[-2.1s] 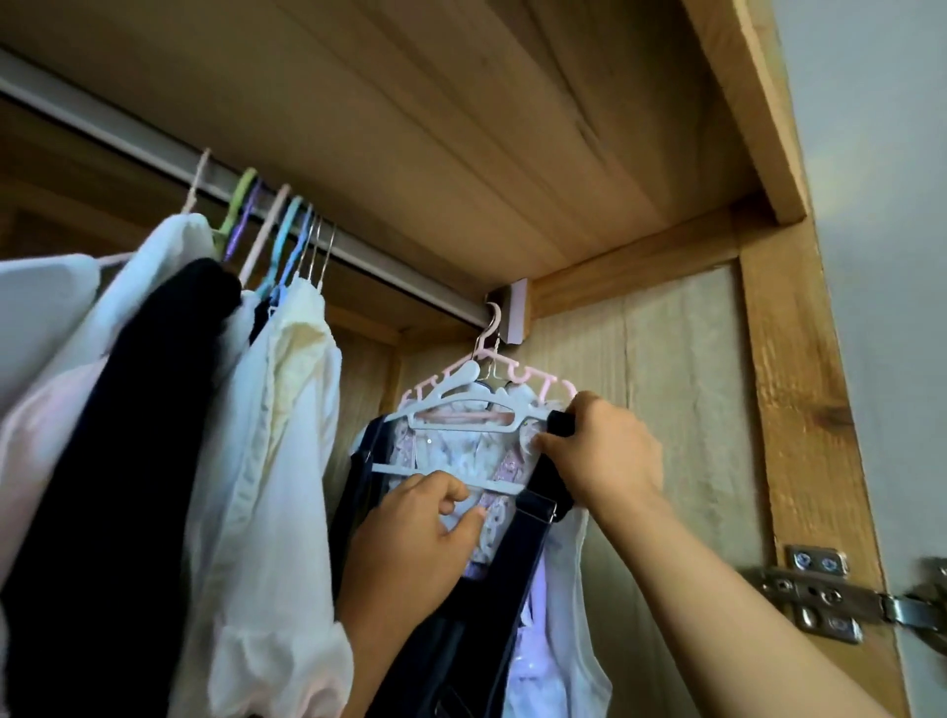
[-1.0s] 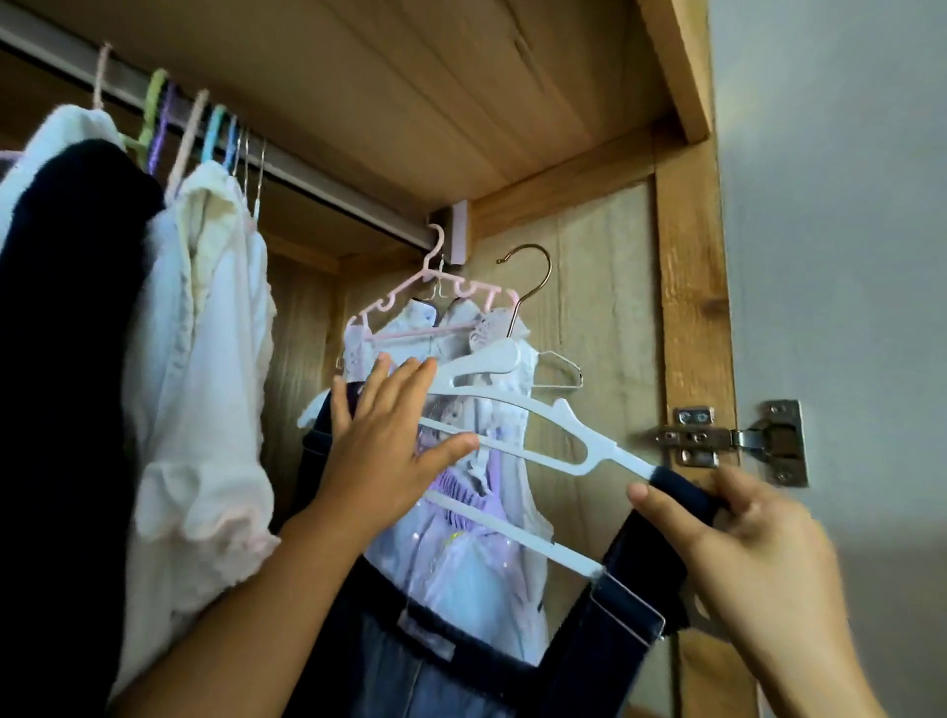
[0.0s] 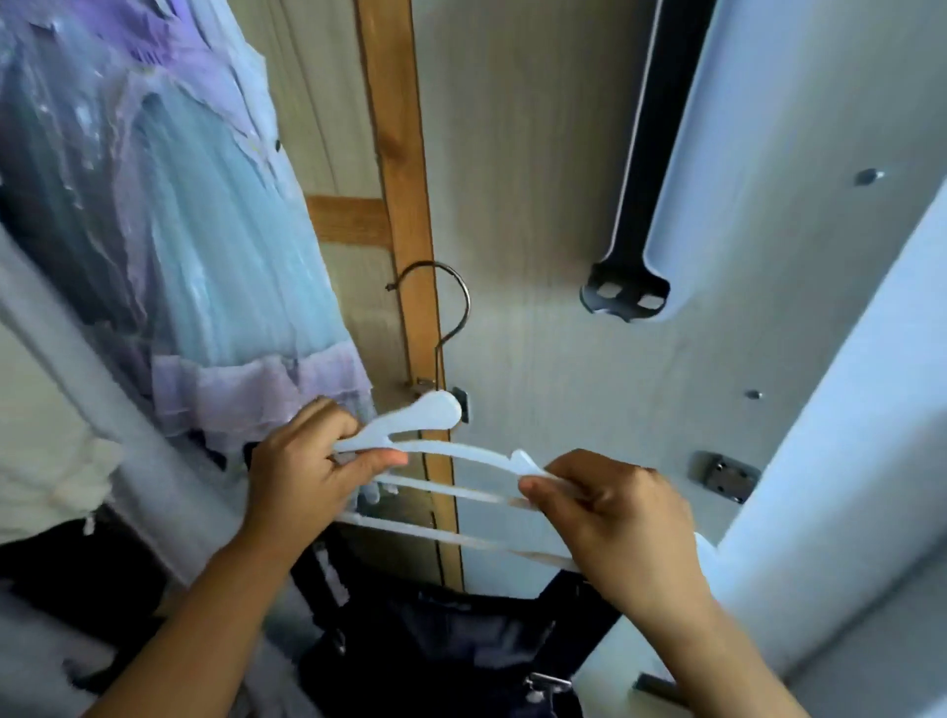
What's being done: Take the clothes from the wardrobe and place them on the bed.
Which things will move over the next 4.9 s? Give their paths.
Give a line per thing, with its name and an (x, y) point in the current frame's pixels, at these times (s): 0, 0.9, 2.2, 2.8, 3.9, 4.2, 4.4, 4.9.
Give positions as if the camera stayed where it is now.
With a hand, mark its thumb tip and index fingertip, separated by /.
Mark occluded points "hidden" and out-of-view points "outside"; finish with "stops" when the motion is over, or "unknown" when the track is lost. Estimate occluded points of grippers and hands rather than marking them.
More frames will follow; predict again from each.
dark denim overalls on white hanger: (451, 629) outside hidden hidden outside hidden hidden hidden
left hand: (401, 439)/(354, 453) outside unknown
right hand: (523, 473)/(547, 493) outside unknown

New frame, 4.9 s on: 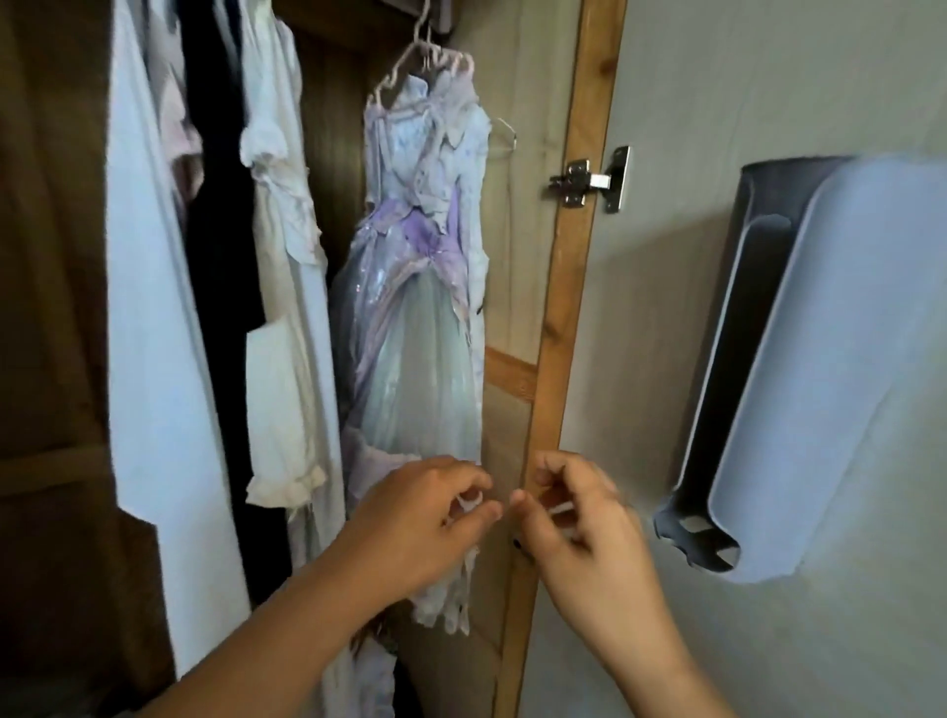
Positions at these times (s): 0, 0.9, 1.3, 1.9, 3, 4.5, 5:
purple and blue dress on pink hanger: (407, 303) (407, 303) (432, 227) (432, 194) (454, 446) hidden hidden
left hand: (504, 501)/(503, 481) (436, 151)/(427, 132) (426, 124)/(420, 106) (393, 116)/(390, 97) (427, 285)/(394, 300) unknown
right hand: (508, 494)/(514, 473) (446, 109)/(465, 88) (433, 54)/(460, 28) (440, 50)/(455, 69) (482, 318)/(500, 332) unknown

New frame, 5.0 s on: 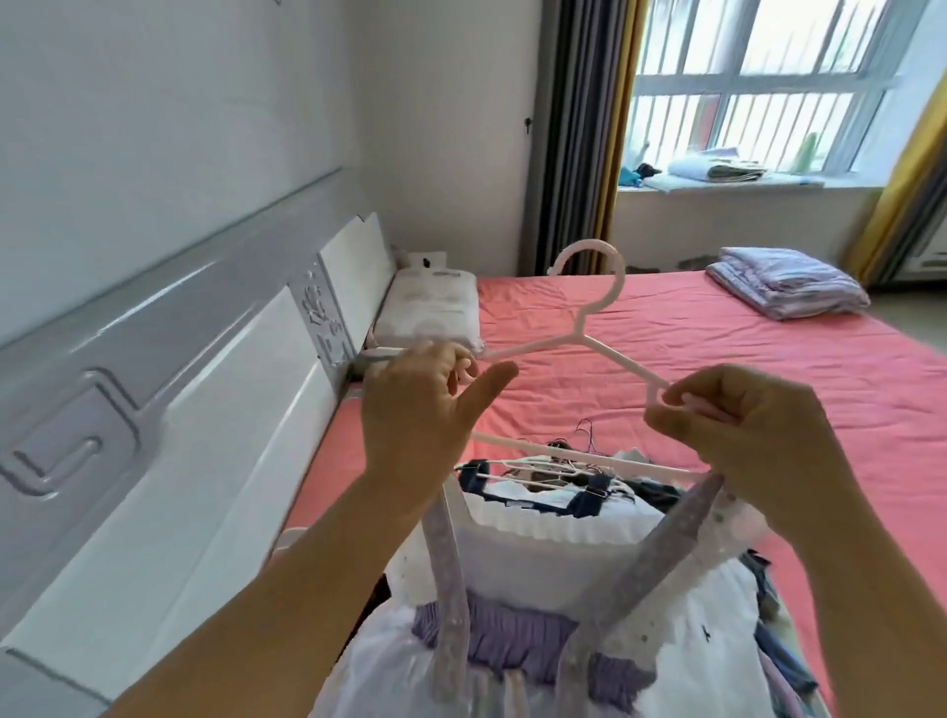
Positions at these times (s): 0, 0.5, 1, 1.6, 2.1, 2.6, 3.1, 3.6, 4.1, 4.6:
purple and blue dress on pink hanger: (533, 629) (570, 556) (557, 587) (466, 628) (466, 628) hidden hidden hidden hidden hidden
left hand: (510, 368)/(472, 383) (566, 397)/(537, 388) (546, 447)/(539, 431) (451, 488)/(445, 482) outside unknown
right hand: (638, 417)/(661, 405) (627, 421)/(637, 419) (618, 465)/(625, 454) (476, 503)/(475, 492) outside unknown

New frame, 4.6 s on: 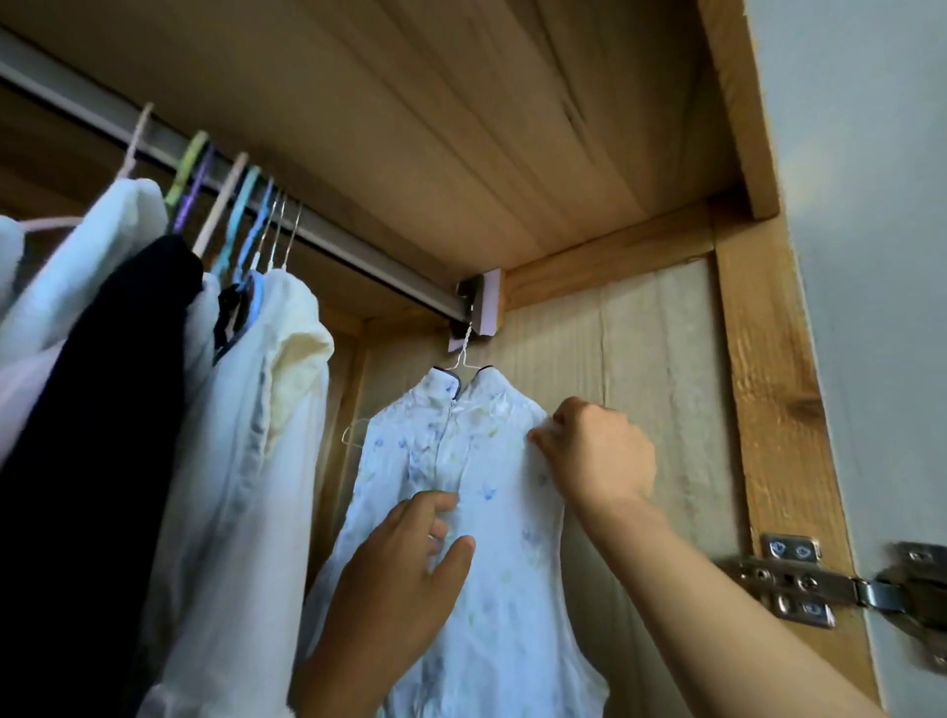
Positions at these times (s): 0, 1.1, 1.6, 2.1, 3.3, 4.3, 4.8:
white floral dress on wire hanger: (488, 577) outside hidden hidden hidden hidden hidden
left hand: (471, 532)/(468, 500) (493, 573)/(452, 508) outside unknown
right hand: (540, 421)/(562, 420) (706, 700)/(742, 695) unknown

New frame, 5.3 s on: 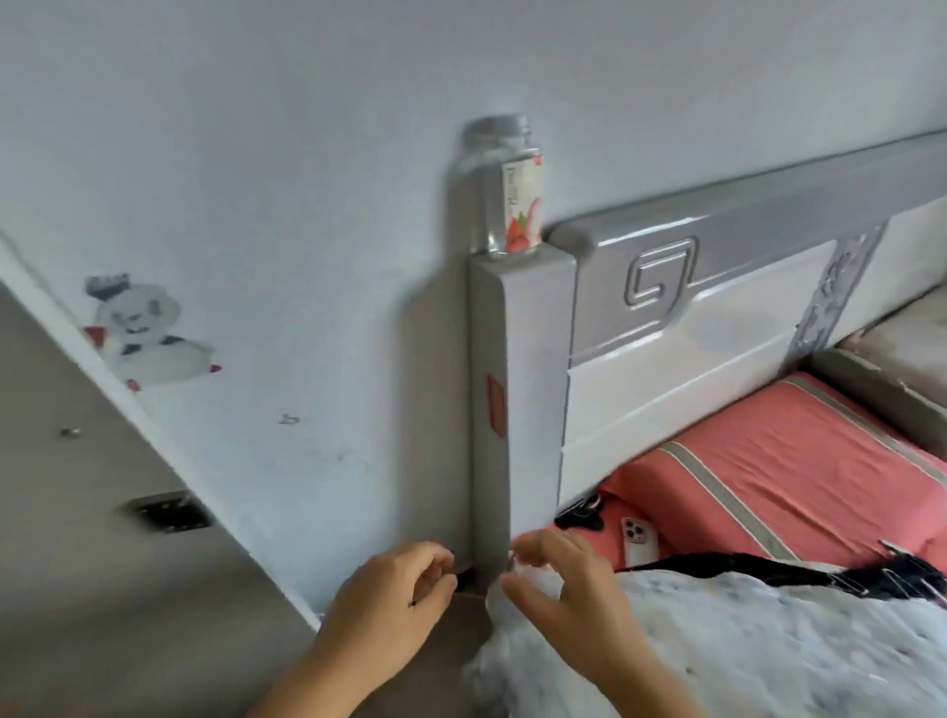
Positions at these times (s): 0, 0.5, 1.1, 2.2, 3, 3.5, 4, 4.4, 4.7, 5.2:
left hand: (458, 574)/(461, 559) outside unknown
right hand: (500, 580)/(501, 555) outside unknown

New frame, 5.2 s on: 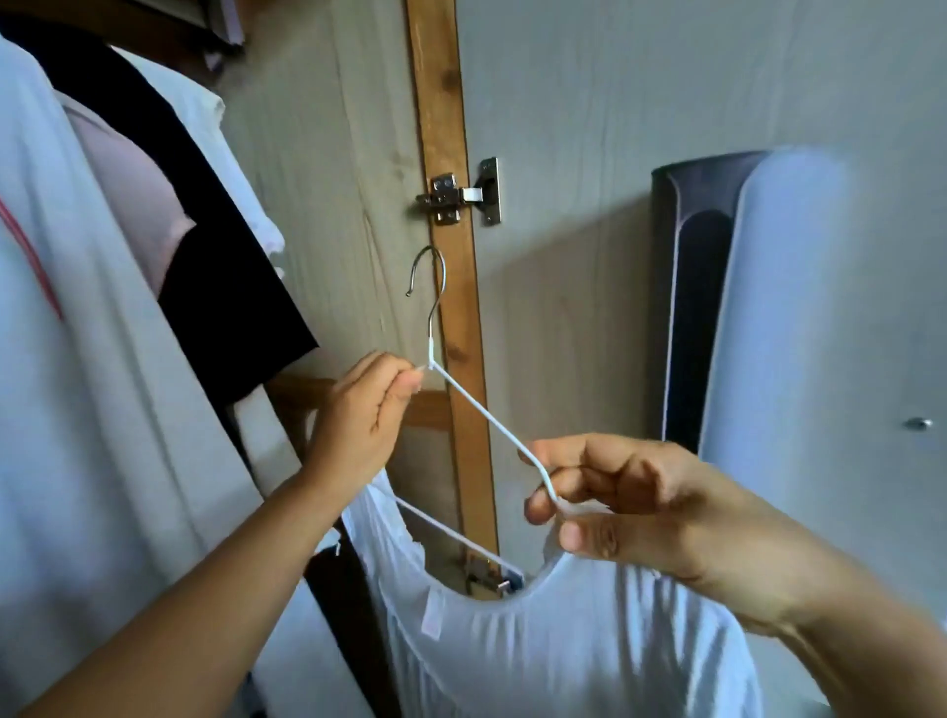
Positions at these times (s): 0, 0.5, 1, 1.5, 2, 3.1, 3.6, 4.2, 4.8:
white scoop-neck top on thin hanger: (562, 637) outside outside hidden hidden hidden hidden hidden hidden
left hand: (410, 363)/(413, 385) (689, 682)/(655, 696) outside unknown
right hand: (561, 550)/(515, 471) outside outside unknown

